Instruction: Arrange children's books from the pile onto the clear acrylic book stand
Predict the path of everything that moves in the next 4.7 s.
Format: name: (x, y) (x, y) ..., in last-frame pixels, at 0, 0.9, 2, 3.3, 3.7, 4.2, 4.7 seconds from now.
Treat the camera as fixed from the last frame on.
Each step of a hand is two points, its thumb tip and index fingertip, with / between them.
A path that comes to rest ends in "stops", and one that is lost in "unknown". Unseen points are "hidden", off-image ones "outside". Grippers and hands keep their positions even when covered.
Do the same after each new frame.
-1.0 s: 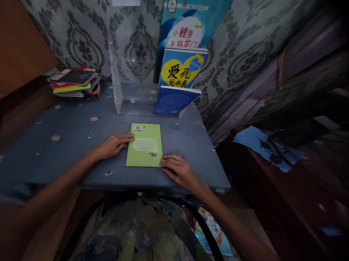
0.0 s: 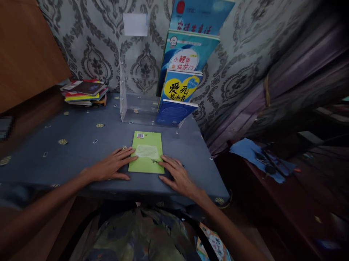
green book with girl on cover: (147, 152) (146, 175) (146, 148) stops
left hand: (128, 178)/(138, 157) (123, 188)/(138, 182) (135, 137)/(135, 132) (138, 137)/(142, 132) (147, 137)/(151, 133) (151, 142)/(160, 140) (150, 149)/(161, 150)
right hand: (161, 176)/(157, 163) (167, 194)/(157, 187) (157, 141)/(162, 149) (158, 134)/(153, 130) (160, 129)/(155, 126) stops

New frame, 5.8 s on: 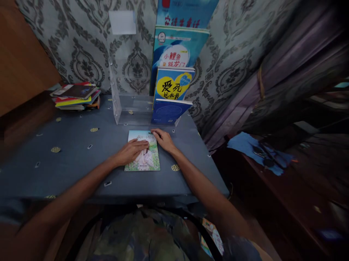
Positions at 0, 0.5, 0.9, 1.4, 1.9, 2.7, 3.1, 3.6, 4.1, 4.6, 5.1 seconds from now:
green book with girl on cover: (142, 151) (142, 151) (141, 150) (142, 151) (142, 151) (142, 150) (142, 150) (141, 150) (143, 149) (152, 114) (145, 146)
left hand: (141, 150)/(150, 148) (134, 141)/(140, 138) (134, 141)/(140, 138) (134, 143)/(140, 139) (137, 155)/(146, 157) (136, 145)/(143, 143) (136, 145)/(143, 142) (134, 144)/(134, 135) (133, 141)/(133, 134) (140, 122)/(146, 112) (145, 163)/(154, 157)
right hand: (153, 133)/(149, 131) (149, 140)/(145, 138) (138, 154)/(134, 155) (152, 141)/(148, 143) (152, 142)/(148, 142) (151, 144)/(146, 144) (150, 152)/(147, 155) (153, 158)/(148, 153) (153, 157)/(148, 152) (165, 123)/(149, 123) (161, 140)/(159, 141)

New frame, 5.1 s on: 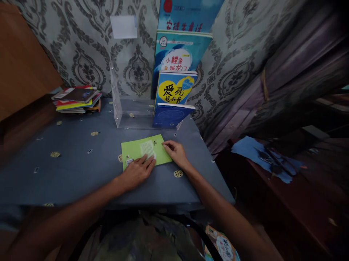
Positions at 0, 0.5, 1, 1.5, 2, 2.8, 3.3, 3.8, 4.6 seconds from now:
green book with girl on cover: (146, 151) (145, 152) (146, 153) (145, 153) (144, 153) (144, 151) (144, 154) (146, 158) (141, 141)
left hand: (146, 168)/(155, 162) (142, 155)/(146, 148) (140, 152)/(143, 144) (138, 151)/(141, 143) (138, 157)/(141, 151) (136, 168)/(144, 161) (137, 171)/(144, 165) (141, 172)/(138, 172) (123, 147)/(123, 155)
right hand: (163, 145)/(161, 145) (149, 154)/(144, 150) (153, 146)/(151, 138) (157, 152)/(156, 142) (155, 163)/(150, 153) (151, 169)/(143, 160) (151, 167)/(147, 163) (157, 169)/(156, 164) (150, 149)/(150, 146)

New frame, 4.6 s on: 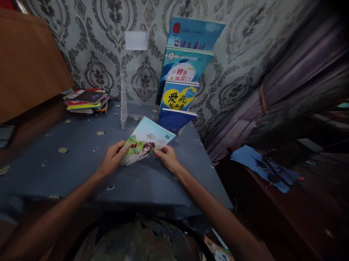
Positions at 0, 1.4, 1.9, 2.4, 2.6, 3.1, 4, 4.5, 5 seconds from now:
green book with girl on cover: (146, 142) (144, 136) (144, 141) (146, 147) (144, 149) (137, 151) (137, 152) (138, 152) (147, 151)
left hand: (130, 145)/(128, 153) (127, 130)/(135, 136) (129, 130)/(136, 135) (140, 136)/(146, 141) (137, 137)/(139, 139) (145, 149)/(142, 145) (147, 150)/(145, 153) (134, 138)/(134, 137) (142, 133)/(139, 139)
right hand: (153, 150)/(153, 147) (153, 147)/(150, 147) (155, 146)/(150, 149) (153, 150)/(150, 151) (155, 148)/(151, 151) (156, 144)/(155, 148) (155, 144)/(153, 147) (157, 146)/(154, 142) (162, 145)/(157, 140)

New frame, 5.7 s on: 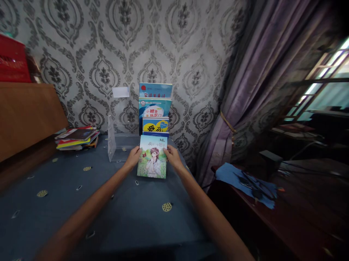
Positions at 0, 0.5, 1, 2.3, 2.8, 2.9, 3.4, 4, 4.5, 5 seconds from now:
green book with girl on cover: (153, 157) (152, 138) (153, 140) (154, 146) stops
left hand: (144, 149)/(142, 152) (141, 135)/(142, 137) (142, 137)/(144, 137) (143, 146)/(143, 146) (142, 146)/(143, 145) (142, 146)/(143, 145) (143, 146)/(143, 146) (143, 148)/(142, 147) (142, 151)/(142, 148) (128, 165)/(131, 160)
right hand: (162, 148)/(161, 148) (163, 134)/(161, 131) (164, 135)/(162, 134) (166, 143)/(165, 142) (166, 143)/(165, 142) (167, 143)/(166, 142) (167, 144)/(165, 142) (168, 144)/(167, 141) (170, 145)/(168, 141) (158, 137)/(155, 135)

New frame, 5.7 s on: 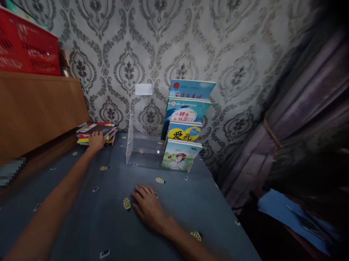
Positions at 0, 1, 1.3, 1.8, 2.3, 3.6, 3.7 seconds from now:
dark brown book: (97, 130) (96, 142) (102, 168) (105, 173) (105, 174) (134, 209) (134, 207)
left hand: (105, 137)/(102, 133) (92, 157)/(99, 149) (90, 184)/(98, 175) (100, 164)/(97, 159) (102, 165)/(100, 160) (143, 189)/(139, 180) (142, 189)/(139, 180)
right hand: (133, 204)/(130, 196) (134, 202)/(130, 195) (134, 202)/(130, 194) (134, 202)/(130, 194) (135, 202)/(130, 195) (149, 187)/(148, 180) (149, 188)/(148, 181)

